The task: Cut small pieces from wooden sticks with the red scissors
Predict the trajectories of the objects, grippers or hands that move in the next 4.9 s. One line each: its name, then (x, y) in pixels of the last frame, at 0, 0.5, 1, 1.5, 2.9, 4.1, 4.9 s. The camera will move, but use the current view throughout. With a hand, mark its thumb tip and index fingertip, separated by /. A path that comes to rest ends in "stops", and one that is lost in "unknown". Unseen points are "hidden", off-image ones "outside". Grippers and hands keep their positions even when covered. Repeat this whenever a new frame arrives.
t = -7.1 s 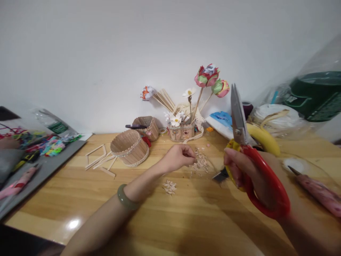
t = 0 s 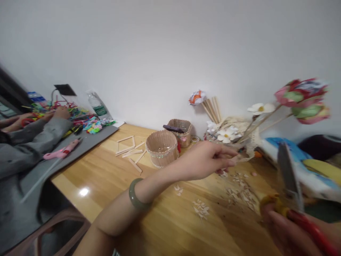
red and yellow scissors: hidden (285, 219) (284, 218) (281, 218) (284, 222) (277, 218) (308, 213)
short wooden stick: (243, 159) (247, 168) (255, 177) (257, 182) (261, 187) (258, 189) (259, 186)
left hand: (239, 164)/(242, 159) (252, 172)/(244, 169) (262, 182)/(252, 175) (263, 186)/(254, 179) (267, 190)/(261, 187) (263, 191)/(259, 189) (263, 190)/(260, 187)

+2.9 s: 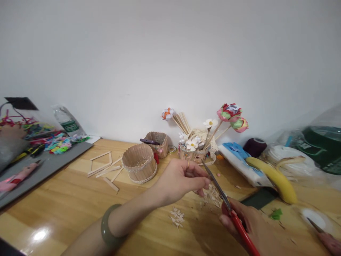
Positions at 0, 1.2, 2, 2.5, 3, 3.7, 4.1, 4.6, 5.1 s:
red and yellow scissors: (229, 208) (227, 207) (242, 197) (253, 202) (249, 199) (228, 207) stops
short wooden stick: (209, 183) (208, 185) (209, 182) (215, 193) (213, 183) (213, 178) (213, 179) (214, 178) (207, 176)
left hand: (212, 184)/(210, 183) (212, 186)/(209, 185) (211, 185)/(210, 184) (228, 203)/(218, 196) (219, 182)/(209, 181) (214, 176)/(206, 178) (214, 176)/(208, 181) (217, 176)/(208, 179) (210, 175)/(204, 178)
right hand: (211, 208)/(231, 224) (210, 208)/(223, 220) (218, 199)/(226, 206) (222, 198)/(228, 203) (228, 197)/(224, 199) (215, 214)/(206, 204) (218, 211)/(213, 211) (219, 208)/(227, 222) unknown

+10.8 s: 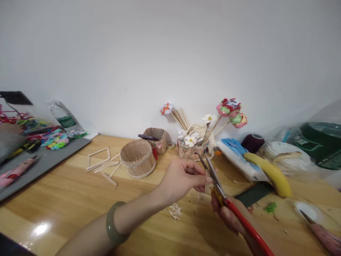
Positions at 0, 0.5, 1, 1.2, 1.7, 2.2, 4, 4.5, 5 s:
short wooden stick: (208, 185) (209, 173) (208, 172) (207, 172) (207, 172) (203, 171) (203, 170) (208, 174) (208, 175)
left hand: (220, 181)/(205, 177) (218, 182)/(208, 173) (213, 177)/(206, 171) (214, 178)/(206, 172) (215, 178)/(206, 173) (206, 176)/(202, 170) (205, 172)/(203, 171) (210, 176)/(207, 176) (209, 177)/(207, 178)

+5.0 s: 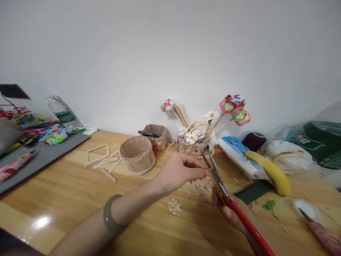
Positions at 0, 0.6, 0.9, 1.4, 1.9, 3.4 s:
red and yellow scissors: (226, 198) (225, 200) (223, 197) (243, 193) (256, 198) (239, 192)
short wooden stick: (209, 172) (205, 172) (204, 170) (209, 181) (218, 194) (213, 171)
left hand: (211, 174)/(208, 175) (206, 173)/(206, 174) (205, 170)/(205, 170) (211, 179)/(218, 175) (217, 196)/(214, 194) (208, 173)/(211, 177)
right hand: (214, 206)/(218, 213) (214, 205)/(221, 213) (207, 205)/(218, 209) (216, 193)/(218, 192) (220, 191)/(225, 191) (223, 189)/(233, 189)

